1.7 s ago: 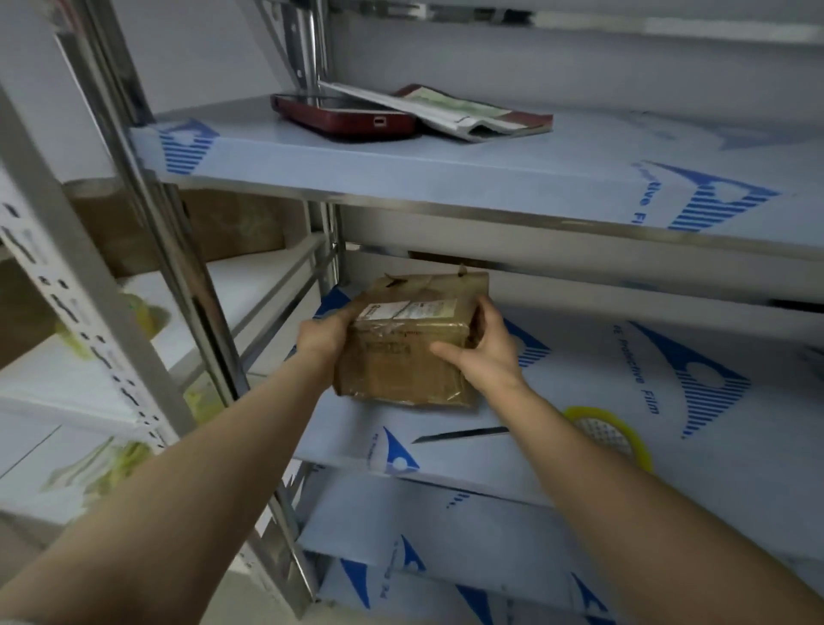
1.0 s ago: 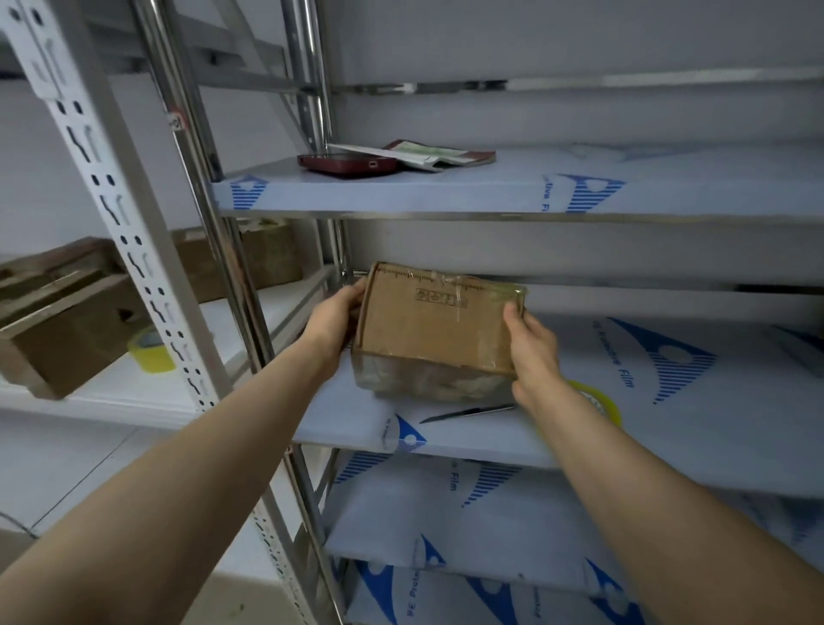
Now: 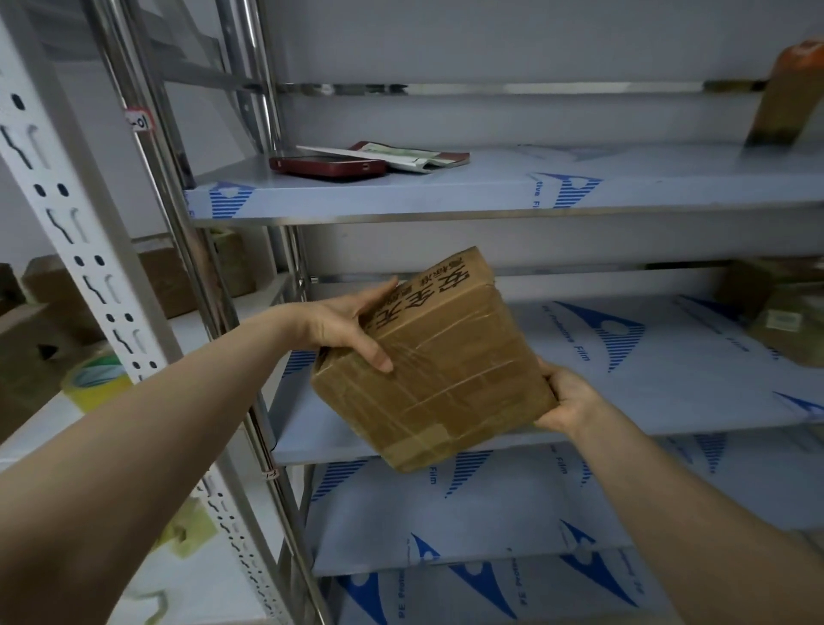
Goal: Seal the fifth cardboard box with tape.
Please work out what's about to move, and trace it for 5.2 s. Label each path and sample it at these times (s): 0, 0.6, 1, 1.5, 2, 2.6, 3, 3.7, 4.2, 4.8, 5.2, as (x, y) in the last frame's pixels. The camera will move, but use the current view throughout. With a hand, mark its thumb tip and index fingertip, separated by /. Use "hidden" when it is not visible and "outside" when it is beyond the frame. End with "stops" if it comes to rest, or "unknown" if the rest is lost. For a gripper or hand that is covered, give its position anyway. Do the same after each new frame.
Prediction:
brown cardboard box with white shipping label: (431, 361) (414, 348) (415, 357) (433, 348) (412, 327) (428, 371) (392, 373) (370, 392) (392, 394) (413, 384) (411, 376)
thin black pen: (452, 406) (452, 406) (452, 406) (452, 406) (452, 406) hidden hidden (479, 395) (504, 376) stops
left hand: (395, 370)/(402, 287) (370, 325)/(378, 345) (347, 294)/(369, 342) (355, 282)/(393, 316) (339, 278)/(378, 304) (380, 335)/(385, 332) (347, 334)/(345, 355) (320, 350)/(318, 385) (338, 356)/(338, 393) (353, 379)/(353, 412) (363, 373)/(346, 352)
right hand: (528, 359)/(509, 364) (488, 354)/(483, 335) (483, 343)/(467, 362) (519, 327)/(480, 361) (488, 370)/(480, 351) (496, 337)/(511, 376) (472, 357)/(463, 371) (453, 421)/(451, 400) (462, 349)/(457, 364) (430, 362)/(433, 336) (425, 402)/(417, 362)

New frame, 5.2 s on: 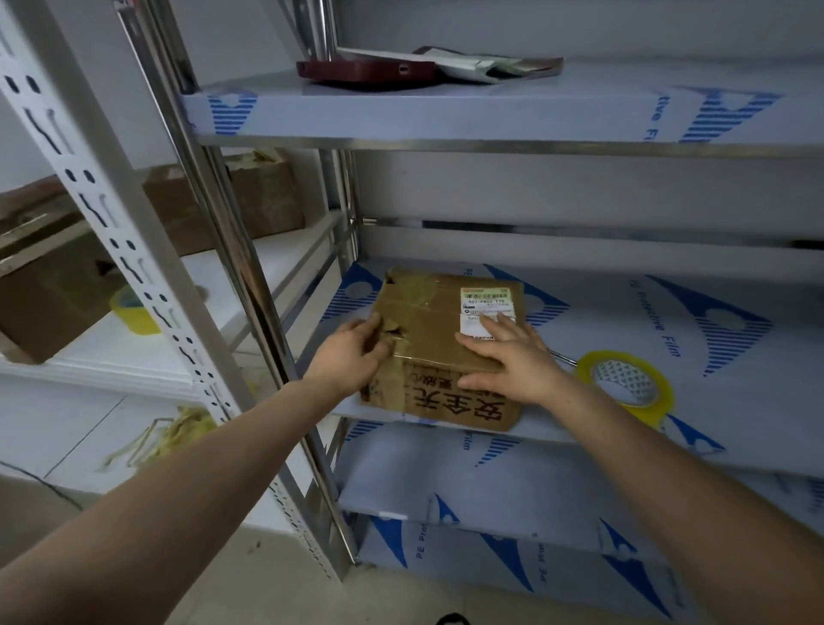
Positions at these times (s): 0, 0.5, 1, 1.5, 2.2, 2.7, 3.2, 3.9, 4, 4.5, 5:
brown cardboard box with white shipping label: (444, 345) (412, 343) (395, 338) (402, 339) (410, 339) (391, 333) (419, 321) (430, 321) stops
left hand: (390, 334)/(377, 307) (414, 387)/(386, 307) (408, 382)/(392, 310) (409, 381)/(395, 311) (408, 384)/(385, 308) (381, 331)/(382, 301) (393, 295)/(383, 272) (400, 296)/(389, 275) (402, 300)/(390, 277) (390, 275)/(389, 298) (386, 277)/(392, 300)
right hand: (455, 379)/(455, 329) (419, 364)/(392, 310) (402, 376)/(402, 328) (405, 373)/(403, 323) (405, 377)/(400, 326) (396, 313)/(410, 315) (395, 317)/(403, 292) (398, 317)/(408, 292) stops

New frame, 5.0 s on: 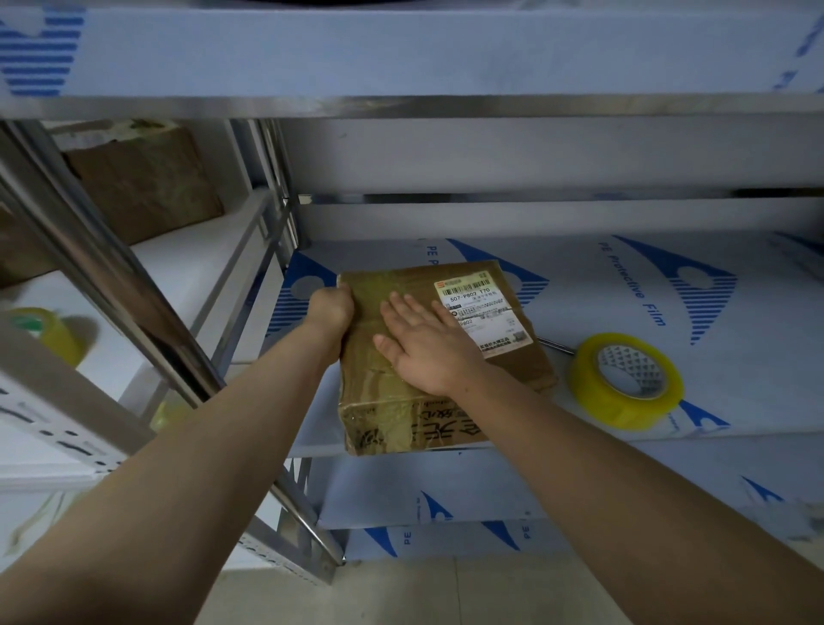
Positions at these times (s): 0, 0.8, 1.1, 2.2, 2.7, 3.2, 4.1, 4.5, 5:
brown cardboard box with white shipping label: (440, 354) (442, 367) (455, 374) (467, 397) stops
yellow tape roll with patterned white core: (626, 379) (626, 379) (626, 379) (665, 357) (653, 374) (505, 340) (513, 333) (518, 326) (499, 323)
left hand: (347, 279)/(357, 304) (423, 324)/(392, 287) (460, 341)/(410, 293) (668, 380)/(630, 279) (621, 305)/(626, 316) (416, 291)/(422, 313) (295, 307)/(283, 309) (298, 373)/(295, 381) (315, 384)/(317, 398)
right hand: (377, 332)/(382, 295) (477, 297)/(461, 259) (590, 338)/(572, 306) (642, 419)/(655, 378) (643, 406)/(643, 373) (537, 305)/(510, 313) (495, 283)/(495, 299) (439, 301)/(445, 303) (424, 308)/(433, 302)

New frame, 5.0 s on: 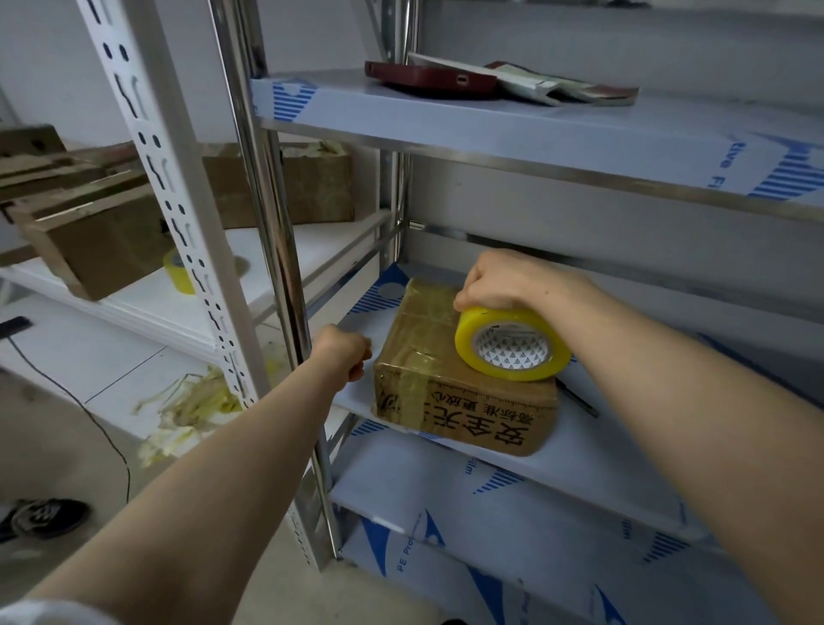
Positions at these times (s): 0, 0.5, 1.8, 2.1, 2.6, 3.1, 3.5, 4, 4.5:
brown cardboard box with white shipping label: (461, 371) (461, 371) (466, 355) (472, 357) (471, 355) (473, 352) (463, 346) stops
yellow tape roll with patterned white core: (512, 339) (501, 341) (593, 356) (611, 380) (604, 399) (599, 399) (593, 400) (590, 403) (586, 408)
left hand: (364, 346)/(361, 354) (361, 346)/(363, 356) (416, 304)/(406, 331) (417, 303)/(408, 329) (411, 301)/(403, 331) (473, 320)/(428, 283) (513, 335)/(478, 302) (497, 326)/(467, 292) (425, 299)/(391, 313)
right hand: (454, 305)/(466, 307) (450, 309)/(471, 306) (547, 294)/(573, 327) (556, 329)/(585, 351) (547, 354)/(578, 369) (540, 355)/(568, 366) (538, 355)/(569, 368) (539, 356)/(561, 368) (539, 358)/(561, 375)

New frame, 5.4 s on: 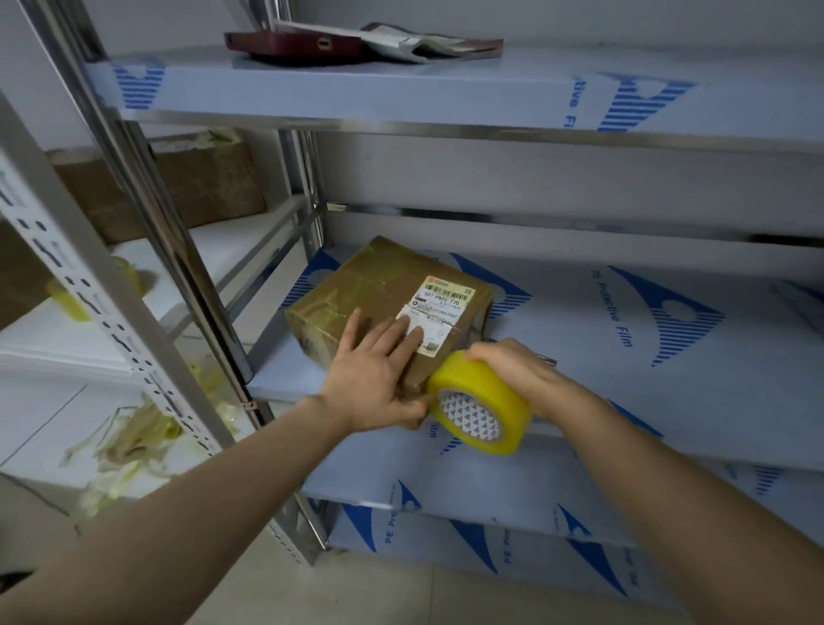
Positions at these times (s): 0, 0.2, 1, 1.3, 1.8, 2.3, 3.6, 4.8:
brown cardboard box with white shipping label: (390, 322) (406, 334) (397, 326) (401, 320) (430, 310) (436, 305) (416, 297) (397, 291)
yellow tape roll with patterned white core: (478, 403) (471, 418) (383, 246) (354, 304) (357, 396) (363, 340) (373, 324) (377, 321)
left hand: (429, 399)/(417, 329) (419, 378)/(407, 352) (363, 239)/(382, 248) (364, 221)/(381, 236) (365, 215)/(384, 224) (434, 215)/(402, 211) (424, 232)/(383, 207) (364, 265)/(394, 223)
right hand: (459, 351)/(462, 359) (445, 371)/(448, 364) (366, 185)/(364, 228) (341, 232)/(336, 266) (340, 335)/(368, 384) (350, 281)/(368, 333) (350, 309)/(355, 317) (367, 276)/(364, 314)

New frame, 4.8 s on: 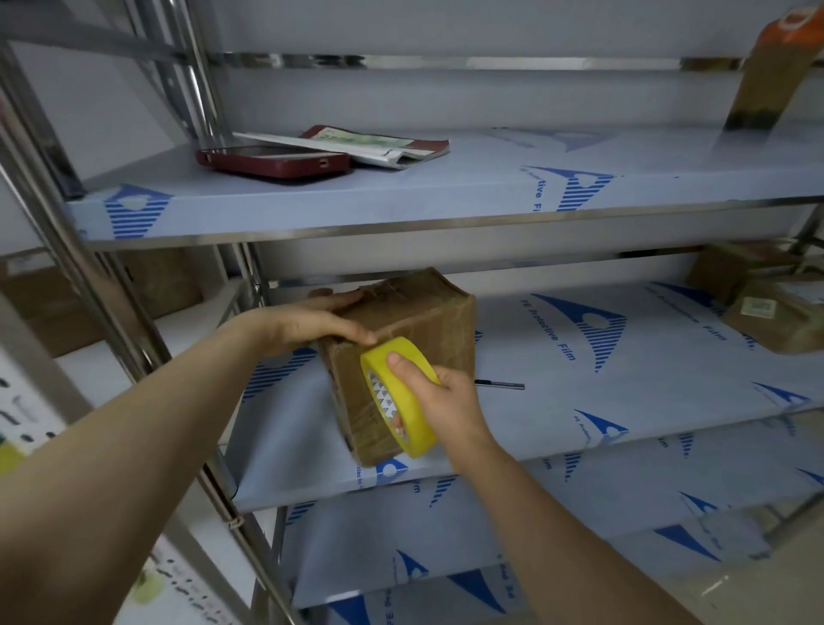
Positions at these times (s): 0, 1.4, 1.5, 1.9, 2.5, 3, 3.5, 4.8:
brown cardboard box with white shipping label: (399, 361) (373, 417) (376, 416) (388, 416) (391, 400) (395, 398) (396, 403) (403, 404)
yellow tape roll with patterned white core: (402, 396) (316, 339) (319, 337) (350, 360) (413, 435) (417, 454) (436, 490) (431, 516)
left hand: (379, 346)/(372, 297) (279, 361)/(302, 372) (281, 358)/(298, 367) (287, 353)/(294, 366) (293, 353)/(301, 368) (313, 342)/(312, 365) (317, 345)/(316, 364) (372, 346)/(326, 328)
right hand: (384, 356)/(387, 392) (307, 302)/(324, 311) (312, 305)/(328, 315) (317, 318)/(337, 334) (393, 395)/(393, 415) (392, 411)/(396, 423) (394, 439)/(415, 448) (412, 464)/(415, 489)

